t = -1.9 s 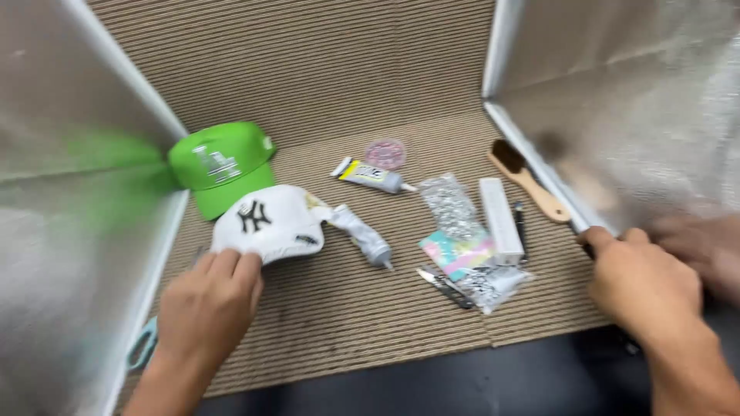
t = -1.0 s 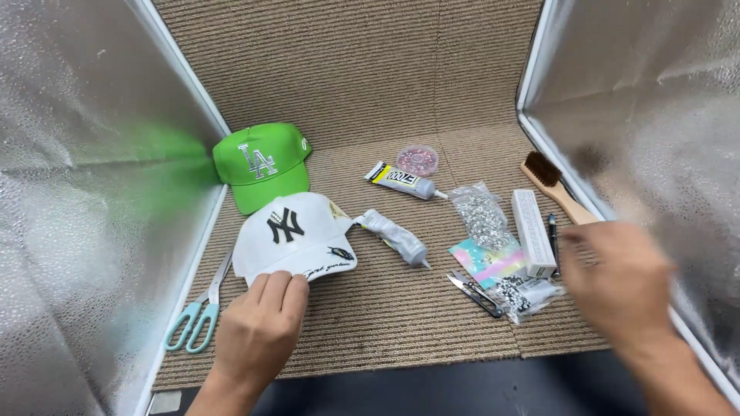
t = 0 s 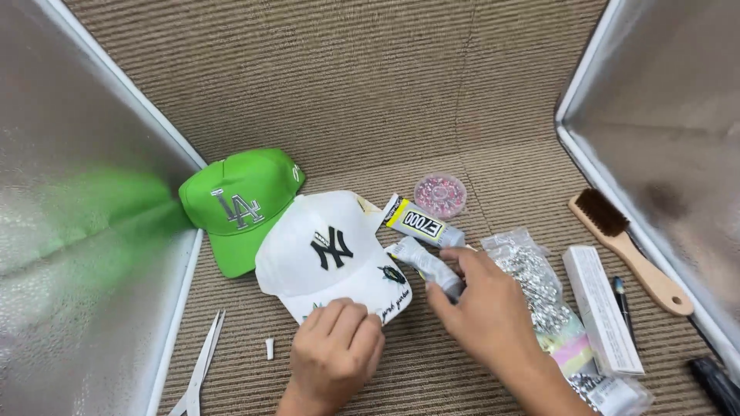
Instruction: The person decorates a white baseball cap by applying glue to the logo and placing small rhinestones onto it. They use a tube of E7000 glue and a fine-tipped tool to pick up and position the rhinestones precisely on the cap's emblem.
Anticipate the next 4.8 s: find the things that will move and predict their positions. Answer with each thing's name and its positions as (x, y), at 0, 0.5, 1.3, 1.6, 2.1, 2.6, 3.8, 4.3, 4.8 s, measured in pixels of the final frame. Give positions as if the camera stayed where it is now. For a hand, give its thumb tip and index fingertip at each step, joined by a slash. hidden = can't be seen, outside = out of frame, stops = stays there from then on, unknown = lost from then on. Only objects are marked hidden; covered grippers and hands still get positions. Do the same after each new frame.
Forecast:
white NY baseball cap: (332, 257) (338, 267) (358, 255) stops
crumpled glue tube: (428, 266) (435, 259) (493, 275) (481, 290) (441, 302) (425, 316) (427, 322) (419, 322) (434, 330)
small white nozzle cap: (269, 348) (269, 348) (267, 364) (289, 329) (359, 313) (366, 328) (368, 340) (381, 321) (401, 311)
left hand: (375, 315)/(369, 325) (385, 334)/(385, 321) (293, 364)/(267, 342) (289, 330)/(294, 316) (364, 303)/(372, 289) (376, 316)/(390, 302) (385, 337)/(394, 327) (391, 323)/(391, 313) (408, 316)/(408, 280)
right hand: (430, 283)/(445, 255) (446, 289)/(460, 261) (490, 259)/(510, 232) (471, 274)/(458, 234) (430, 326)/(417, 265) (417, 336)/(406, 275) (429, 337)/(408, 286) (411, 345)/(409, 283) (409, 375)/(404, 310)

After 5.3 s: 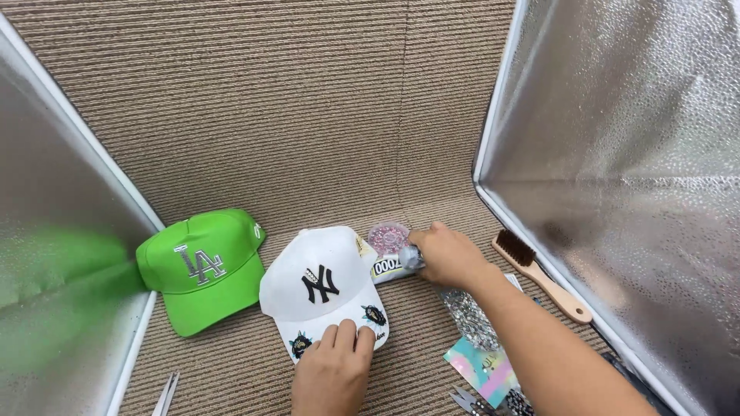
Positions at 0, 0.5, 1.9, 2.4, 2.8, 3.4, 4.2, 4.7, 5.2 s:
crumpled glue tube: (412, 257) (445, 215) (450, 208) stops
small white nozzle cap: (421, 246) (460, 190) (406, 203) stops
E7000 glue tube: (388, 267) (492, 255) (438, 240) stops
white glue box: (515, 284) (515, 284) (430, 329) (424, 313) (444, 306) (455, 309) (464, 303) (465, 305) (496, 344)
left hand: (352, 343)/(357, 346) (355, 347)/(353, 344) (424, 378)/(399, 323) (375, 342)/(358, 316) (395, 357)/(368, 325) (399, 361)/(384, 325) (396, 361)/(380, 313) (400, 353)/(391, 353) (374, 354)/(403, 336)
right hand: (425, 272)/(419, 253) (451, 228)/(473, 220) (447, 289)/(453, 271) (453, 320)/(453, 283) (455, 311)/(463, 262) (455, 302)/(469, 265) (480, 290)/(492, 256) (470, 304)/(501, 260) (454, 374)/(519, 321)

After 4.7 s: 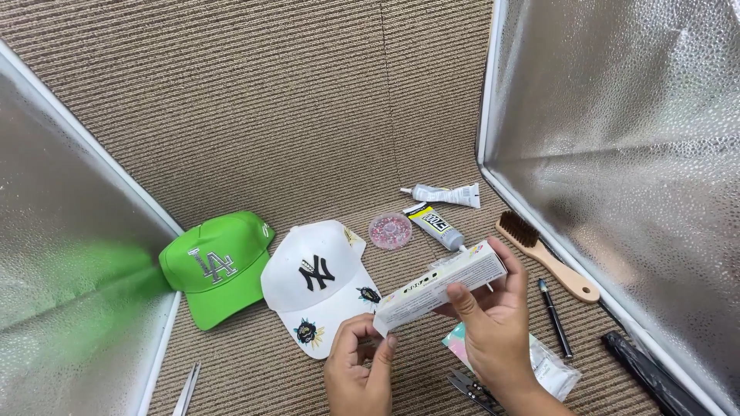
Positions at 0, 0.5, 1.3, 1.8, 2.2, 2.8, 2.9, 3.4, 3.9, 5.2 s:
white glue box: (439, 288) (429, 325) (504, 243) (461, 204) stops
E7000 glue tube: hidden hidden (396, 359) (396, 344) (400, 341) (400, 355) (397, 359) (434, 354) (437, 343) (449, 331)
small white nozzle cap: hidden hidden hidden (384, 305) (352, 311) (347, 322) (352, 325) (383, 343) (389, 342) (361, 335)
left hand: (392, 336)/(384, 336) (372, 338)/(403, 320) (409, 393)/(417, 354) (415, 349)/(399, 324) (364, 325)/(369, 299) (356, 323)/(364, 328) (356, 321)/(346, 349) (393, 344)/(407, 329) (394, 347)/(398, 329) (347, 325)/(369, 348)
right hand: (455, 286)/(491, 242) (428, 353)/(475, 300) (535, 235)/(553, 223) (454, 280)/(458, 239) (405, 365)/(393, 352) (396, 364)/(379, 353) (392, 372)/(380, 362) (440, 368)/(429, 363) (445, 360)/(428, 347) (455, 347)/(435, 331)

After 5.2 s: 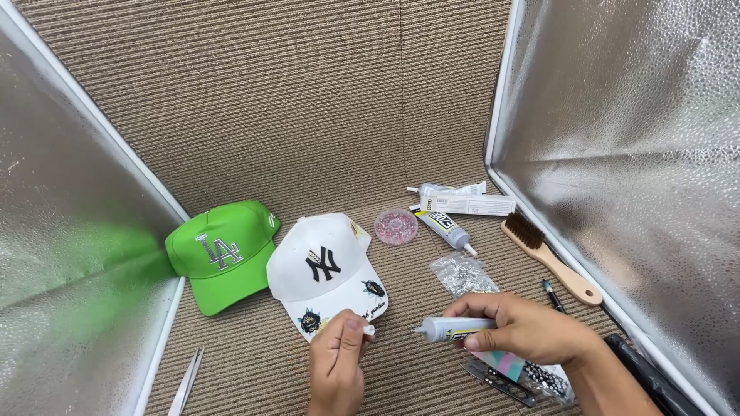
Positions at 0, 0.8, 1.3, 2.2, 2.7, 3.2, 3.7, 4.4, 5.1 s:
white NY baseball cap: (325, 274) (325, 274) (325, 274) (325, 274) (386, 374) (385, 372) (380, 369) stops
E7000 glue tube: (457, 329) (462, 284) (429, 314) (493, 272) (450, 306) (461, 309) (462, 319) (460, 324) (452, 330)
small white nozzle cap: (368, 330) (300, 310) (257, 298) stops
left hand: (356, 319)/(377, 343) (297, 303)/(294, 307) (355, 366)/(320, 325) (335, 352)/(330, 313) (349, 323)/(357, 302) (348, 325)/(360, 314) (353, 343)/(356, 313) (352, 345)/(352, 311) (350, 346)/(350, 311)
right hand: (462, 346)/(443, 330) (464, 310)/(445, 273) (419, 324)/(410, 299) (512, 251)/(494, 248) (448, 312)/(428, 290) (430, 338)/(417, 312) (412, 343)/(406, 322) (409, 343)/(403, 328) (405, 348)/(402, 330)

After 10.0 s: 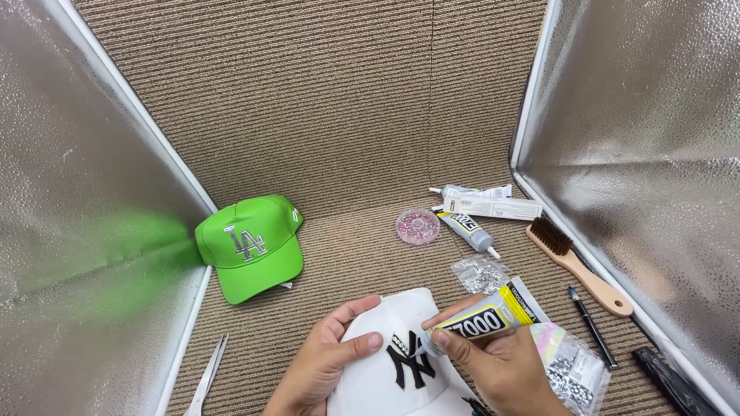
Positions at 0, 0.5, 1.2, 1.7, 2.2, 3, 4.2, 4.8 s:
white NY baseball cap: (401, 359) (401, 360) (401, 359) (402, 360) (401, 360) (395, 361) (394, 363) (361, 349)
E7000 glue tube: (481, 318) (479, 319) (480, 320) (480, 322) (479, 323) (479, 318) (483, 317) (476, 287)
left hand: (381, 339)/(380, 301) (379, 340)/(378, 300) (381, 340)/(379, 300) (382, 340)/(379, 299) (382, 341)/(379, 299) (377, 347)/(374, 291) (377, 350)/(375, 293) (320, 317)/(321, 277)
right hand: (436, 333)/(432, 322) (433, 335)/(431, 323) (435, 335)/(432, 324) (436, 335)/(432, 324) (435, 335)/(433, 326) (435, 339)/(430, 330) (438, 338)/(433, 330) (465, 292)/(477, 262)

